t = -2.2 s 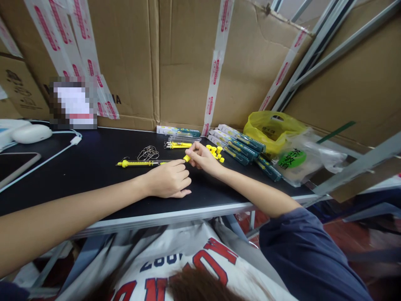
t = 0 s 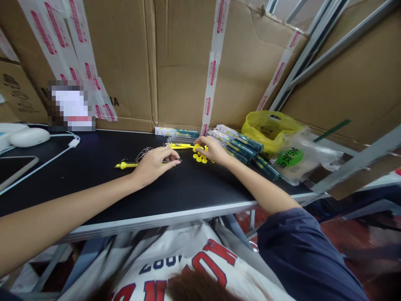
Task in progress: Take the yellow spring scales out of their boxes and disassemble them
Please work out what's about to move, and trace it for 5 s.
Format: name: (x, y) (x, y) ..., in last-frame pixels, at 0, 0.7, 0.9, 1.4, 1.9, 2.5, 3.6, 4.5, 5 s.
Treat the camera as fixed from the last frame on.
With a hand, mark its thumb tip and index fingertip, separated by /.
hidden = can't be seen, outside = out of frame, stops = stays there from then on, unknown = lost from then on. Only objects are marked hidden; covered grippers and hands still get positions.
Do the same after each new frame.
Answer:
yellow spring scale rod: (134, 166) (135, 165) (134, 166) (133, 166) (150, 165) (157, 166) (160, 159) stops
clear plastic scale tube: (152, 163) (152, 163) (153, 163) (152, 164) (159, 164) (167, 165) (175, 156) stops
flat yellow indicator piece: hidden hidden hidden hidden (169, 165) (177, 165) (183, 156) stops
left hand: (180, 162)/(178, 161) (181, 161)/(179, 161) (181, 161)/(180, 162) (181, 162)/(181, 156) (165, 168)/(163, 164) (171, 167)/(171, 165) (170, 161)/(172, 158) (170, 162)/(173, 158) (172, 162)/(175, 157)
right hand: (196, 149)/(195, 145) (184, 164)/(180, 158) (181, 163)/(181, 163) (188, 155)/(188, 153) (203, 154)/(200, 153) (195, 157)/(192, 154) (194, 158)/(195, 152) (194, 159)/(194, 154) (194, 161)/(194, 155)

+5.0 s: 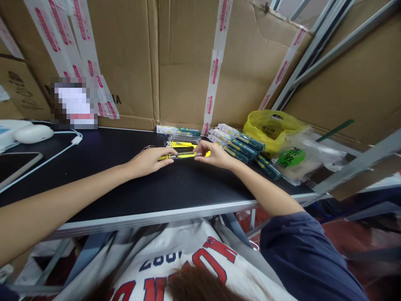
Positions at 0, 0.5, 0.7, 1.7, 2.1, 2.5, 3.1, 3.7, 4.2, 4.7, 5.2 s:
clear plastic scale tube: (177, 156) (179, 154) (181, 153) (196, 148) (198, 151) (197, 144) (183, 133) (180, 135) hidden hidden hidden
flat yellow indicator piece: (186, 156) (187, 153) (187, 152) (181, 158) (179, 160) (178, 160) (180, 160) (180, 160) (184, 161) (185, 159) (187, 159)
left hand: (173, 160)/(176, 155) (174, 164)/(176, 153) (174, 163)/(176, 153) (165, 161)/(169, 160) (164, 161)/(168, 159) (166, 160)/(168, 157) (167, 160)/(170, 158) (167, 159)/(170, 158) (172, 160)/(175, 157) (174, 161)/(178, 157) (175, 160)/(178, 160)
right hand: (195, 159)/(196, 154) (198, 154)/(197, 147) (200, 153)/(199, 145) (211, 132)/(209, 129) (199, 146)/(199, 127) (194, 149)/(189, 147) (187, 132)/(188, 130) (187, 136)/(186, 131) (182, 151)/(180, 149) (183, 160)/(182, 155) (183, 160)/(185, 159)

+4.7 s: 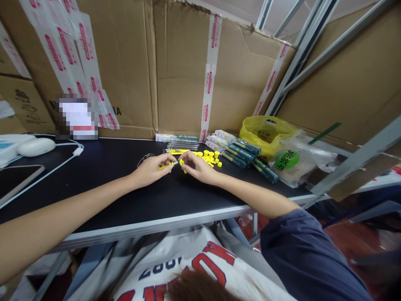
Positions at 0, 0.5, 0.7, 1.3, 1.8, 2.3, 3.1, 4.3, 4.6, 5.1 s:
flat yellow indicator piece: (183, 166) (185, 166) (185, 165) (184, 164) (184, 165) (184, 165) (180, 167) (179, 168) (186, 157) (196, 154)
left hand: (172, 168)/(176, 163) (173, 167)/(177, 167) (175, 166)/(176, 168) (175, 168)/(176, 170) (176, 169)/(175, 171) (175, 169)/(174, 172) (176, 170)/(175, 174) (175, 168)/(176, 168) (171, 163)/(172, 163) (173, 166)/(173, 166)
right hand: (182, 166)/(180, 162) (182, 167)/(183, 166) (182, 167)/(183, 166) (182, 166)/(184, 166) (182, 166)/(184, 168) (182, 168)/(182, 169) (182, 169)/(183, 170) (180, 166)/(183, 172) (186, 156)/(188, 162) (197, 153)/(199, 155)

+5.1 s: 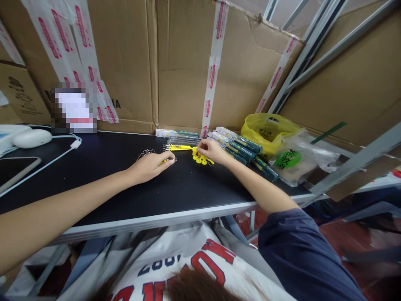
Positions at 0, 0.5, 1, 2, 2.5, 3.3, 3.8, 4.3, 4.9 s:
yellow spring scale rod: (164, 162) (164, 162) (166, 164) (166, 165) (172, 148) (158, 166) (161, 173) (165, 165) (162, 161)
yellow bottom cap: hidden hidden hidden hidden (160, 142) (172, 154) (177, 166) (177, 160) (169, 155)
left hand: (173, 162)/(173, 162) (171, 164)/(173, 161) (175, 165)/(178, 161) (174, 168)/(175, 163) (168, 146)/(164, 138) (175, 155)/(175, 140) (178, 166)/(181, 149) (175, 156)/(178, 159) (172, 155)/(169, 157)
right hand: (198, 149)/(199, 151) (200, 155)/(203, 156) (190, 157)/(192, 155) (178, 164)/(182, 164) (184, 157)/(188, 157) (180, 163)/(178, 154) (180, 167)/(174, 164) (181, 163)/(184, 164) (181, 160)/(186, 162)

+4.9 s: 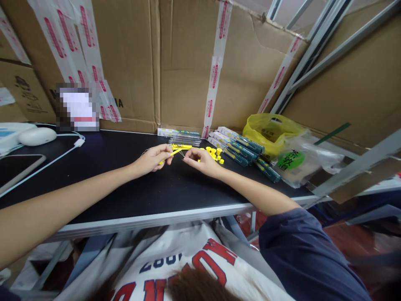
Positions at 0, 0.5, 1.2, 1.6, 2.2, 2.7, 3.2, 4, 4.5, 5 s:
yellow spring scale rod: (164, 161) (165, 162) (166, 165) (164, 168) (165, 168) (165, 168) (164, 166) (164, 168) (163, 166) (139, 142)
metal hook: (183, 155) (182, 157) (182, 162) (183, 162) (181, 157) (182, 160) (181, 156) (182, 156) (181, 155) (179, 165)
left hand: (174, 154)/(171, 157) (176, 158)/(176, 159) (178, 159)/(176, 167) (178, 165)/(175, 170) (179, 168)/(177, 168) (177, 168)/(177, 169) (176, 165)/(179, 151) (175, 164)/(177, 160) (175, 163)/(170, 167) (159, 140)/(153, 149)
right hand: (183, 160)/(187, 162) (181, 163)/(187, 164) (177, 169)/(182, 171) (187, 153)/(190, 161) (180, 163)/(185, 167) (175, 167)/(185, 172) (177, 166)/(182, 174) (174, 165)/(183, 172) (176, 163)/(186, 171) (176, 172)/(187, 178)

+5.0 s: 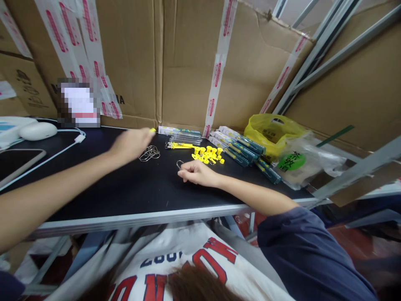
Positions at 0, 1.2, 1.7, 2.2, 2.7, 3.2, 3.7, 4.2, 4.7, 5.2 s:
yellow spring scale rod: (139, 140) (153, 160) (161, 166) (172, 155) (170, 151) (172, 157) (173, 147) (174, 159) (173, 160) (183, 141)
yellow bottom cap: hidden hidden hidden (185, 155) (171, 151) (179, 158) (194, 146) (198, 156) hidden hidden
metal hook: (180, 164) (170, 147) hidden hidden hidden hidden hidden hidden hidden hidden
left hand: (160, 139)/(154, 148) (167, 147)/(165, 153) (177, 165)/(167, 173) (169, 147)/(172, 145) (170, 151)/(168, 150) (174, 157)/(168, 155) (166, 142)/(161, 139) (173, 154)/(168, 150) (173, 158)/(168, 153) (169, 153)/(167, 155)
right hand: (176, 171)/(187, 177) (163, 152)/(166, 150) (174, 169)/(175, 165) (180, 159)/(187, 156) (181, 156)/(187, 152) (176, 163)/(179, 158) (190, 151)/(196, 144) (196, 162)/(194, 159) (176, 168)/(178, 166) (193, 141)/(194, 142)

